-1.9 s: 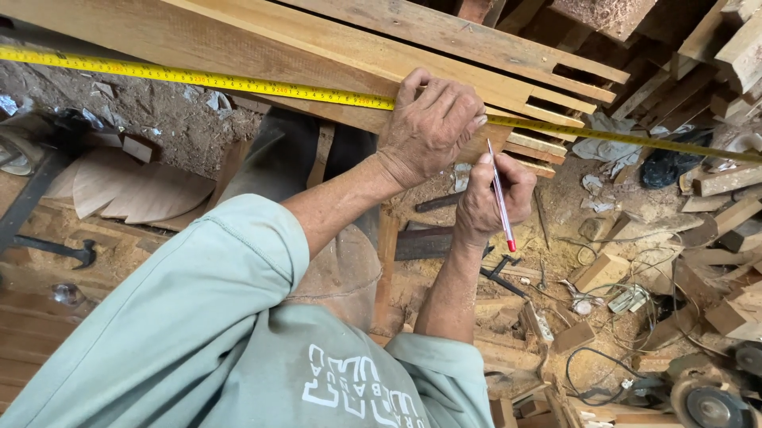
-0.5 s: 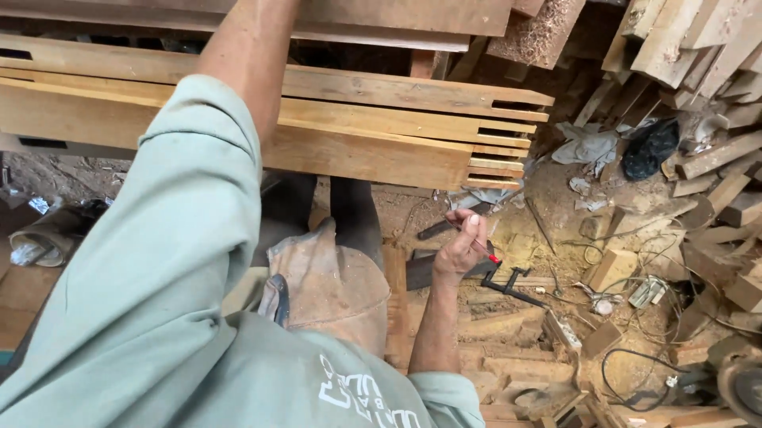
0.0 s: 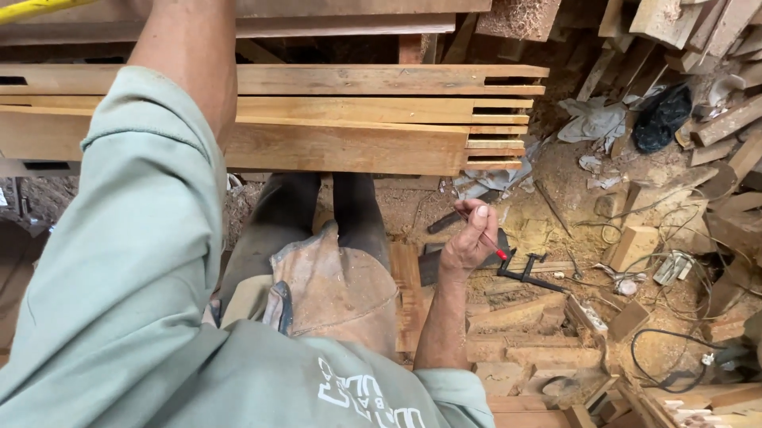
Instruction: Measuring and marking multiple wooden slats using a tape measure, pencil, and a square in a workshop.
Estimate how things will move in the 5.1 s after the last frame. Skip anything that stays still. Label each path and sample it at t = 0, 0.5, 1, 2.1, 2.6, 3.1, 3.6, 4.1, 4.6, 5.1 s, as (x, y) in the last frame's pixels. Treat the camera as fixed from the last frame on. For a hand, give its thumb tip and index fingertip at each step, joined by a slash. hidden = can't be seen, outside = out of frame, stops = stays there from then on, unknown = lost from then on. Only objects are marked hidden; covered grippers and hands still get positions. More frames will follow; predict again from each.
red-capped pen: (486, 239) (486, 229) (425, 203) (454, 186) (458, 182) (460, 181) (504, 203) (470, 181) (467, 192) (467, 204)
metal try square: hidden (369, 38) (376, 133) (436, 112) (439, 111) (441, 109) (438, 99) (437, 100) (435, 101) (435, 111)
right hand: (485, 207)/(467, 202) (456, 204)/(439, 191) (398, 202)/(396, 193) (428, 179)/(433, 174) (431, 180)/(433, 176) (431, 179)/(433, 175) (516, 184)/(482, 174) (455, 156)/(463, 147) (451, 167)/(453, 160) (450, 182)/(446, 173)

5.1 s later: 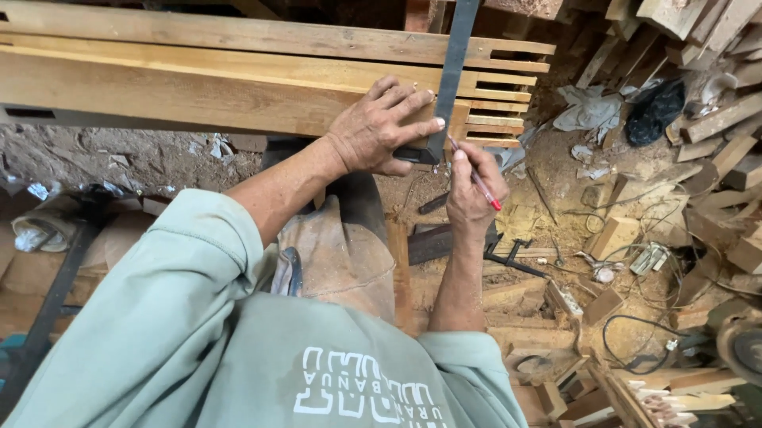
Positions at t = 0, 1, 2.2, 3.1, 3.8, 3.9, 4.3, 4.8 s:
red-capped pen: (476, 177) (475, 192) (483, 167) (474, 180) (475, 163) (476, 182) (488, 173) (467, 134)
metal try square: (450, 81) (453, 88) (454, 74) (449, 78) (450, 78) (451, 79) (434, 94) outside
short wide wooden board: (226, 100) (226, 100) (226, 100) (226, 100) (226, 100) (226, 100) (226, 100) (252, 113)
left hand: (407, 169)/(438, 123) (411, 164)/(446, 128) (421, 167)/(450, 120) (408, 166)/(441, 129) (407, 167)/(440, 131) (408, 168)/(439, 131) (413, 166)/(413, 151) outside
right hand: (461, 154)/(458, 145) (459, 170)/(457, 166) (470, 148)/(464, 140) (455, 156)/(454, 149) (461, 140)/(460, 135) (458, 161)/(456, 160) (471, 162)/(471, 153) (442, 128)/(461, 114)

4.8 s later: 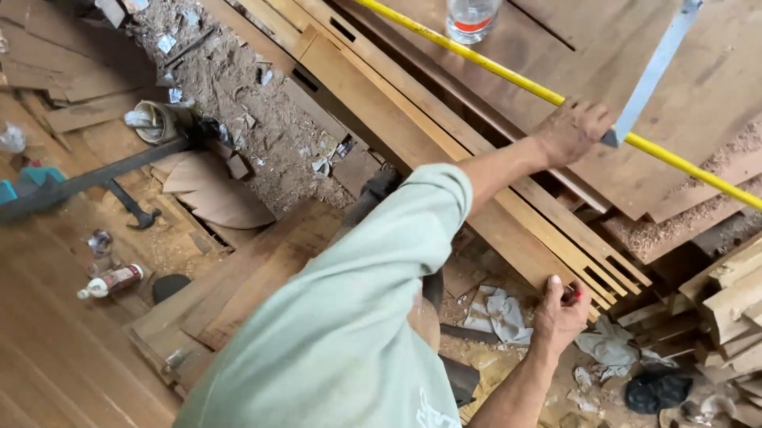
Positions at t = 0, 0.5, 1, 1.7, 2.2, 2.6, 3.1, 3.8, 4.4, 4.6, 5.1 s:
metal try square: (643, 86) (586, 96) stops
short wide wooden board: (446, 178) (443, 180) (419, 155) (401, 197) (420, 198) (425, 203) (424, 205) (425, 204) (439, 221) (418, 204) (361, 158)
left hand: (592, 130)/(604, 124) (484, 114)/(474, 92) (377, 66)/(312, 81) (336, 117)/(307, 130) (336, 112)/(334, 125) (334, 116)/(334, 129) (333, 110)/(332, 124) (332, 110)/(334, 124) (348, 115)/(318, 148) (341, 110)/(312, 146) (333, 106)/(316, 147)
right hand: (559, 278)/(576, 279) (569, 284)/(561, 300) (537, 287)/(526, 284) (517, 289)/(515, 293) (529, 277)/(515, 291) (542, 278)/(525, 294) (539, 281)/(531, 299) (550, 284)/(543, 304) (542, 284)/(529, 316) (537, 278)/(529, 302) (518, 260)/(517, 278)

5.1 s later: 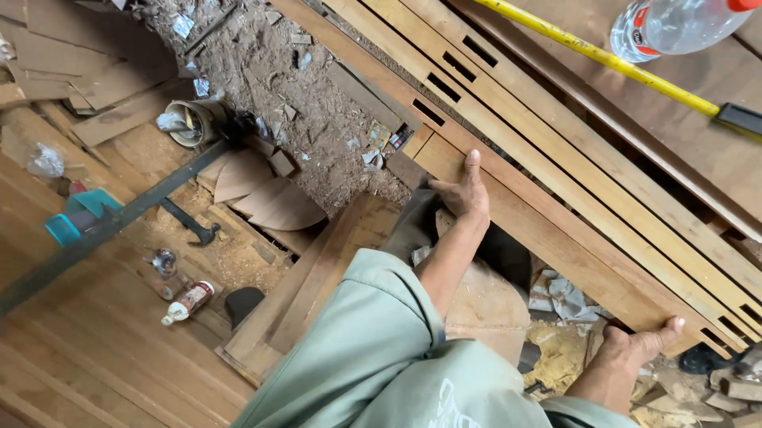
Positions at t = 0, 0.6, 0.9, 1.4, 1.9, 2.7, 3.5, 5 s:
short wide wooden board: (548, 240) (552, 240) (551, 238) (551, 239) (551, 237) (506, 224) (502, 211) (590, 182)
left hand: (472, 152)/(430, 184) (473, 148)/(430, 182) (472, 148)/(430, 183) (473, 149)/(430, 181) (473, 149)/(428, 184) (480, 147)/(423, 184) (457, 150)/(429, 160) (570, 153)/(568, 116)
right hand: (680, 312)/(659, 317) (675, 308)/(657, 320) (673, 306)/(663, 310) (675, 308)/(662, 313) (674, 310)/(660, 317) (682, 317)/(645, 324) (659, 312)/(636, 318) (657, 228)/(704, 231)

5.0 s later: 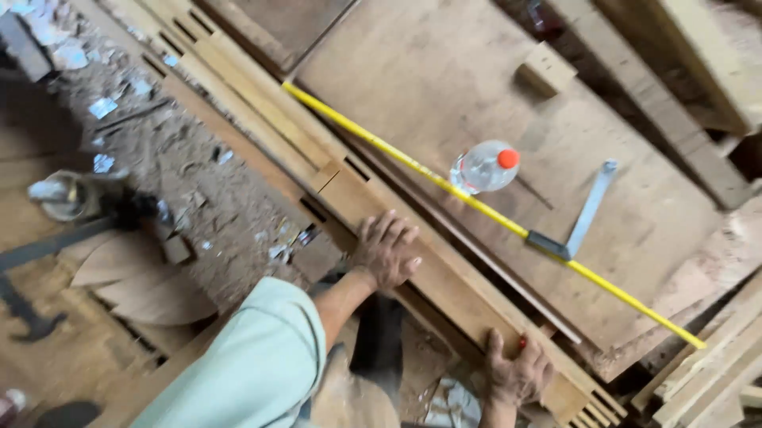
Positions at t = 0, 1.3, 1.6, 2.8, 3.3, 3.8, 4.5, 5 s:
yellow measuring tape: (494, 216) hidden (431, 173) (498, 242) (536, 308) (524, 423) (336, 345) (335, 306)
red-capped pen: (522, 344) hidden hidden hidden outside outside (343, 354) (350, 318)
short wide wooden board: (452, 289) (417, 246) (424, 259) stops
left hand: (418, 259)/(415, 228) (412, 263)/(411, 227) (414, 258)/(412, 227) (424, 260)/(419, 231) (454, 269)/(439, 239) (480, 292)/(485, 296) (303, 261)/(328, 263) unknown

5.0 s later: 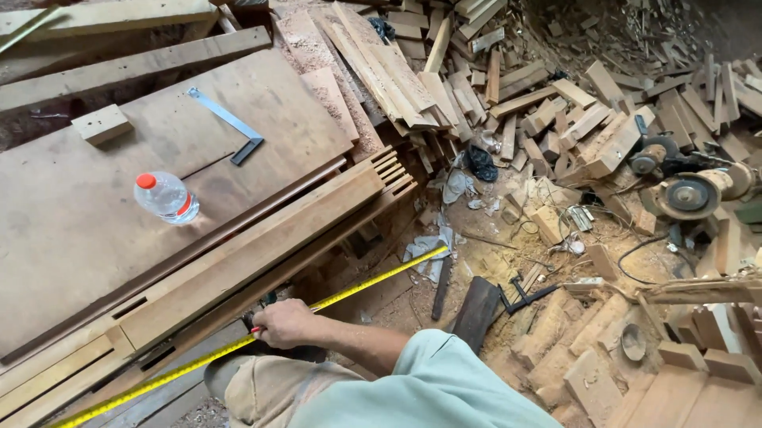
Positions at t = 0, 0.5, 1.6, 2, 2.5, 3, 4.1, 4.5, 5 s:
yellow measuring tape: (244, 342) (165, 391) outside outside outside outside outside outside outside
red-capped pen: (256, 331) (201, 369) outside outside outside outside outside outside outside
right hand: (255, 334)/(263, 331) (201, 377)/(209, 373) outside outside outside outside outside outside outside

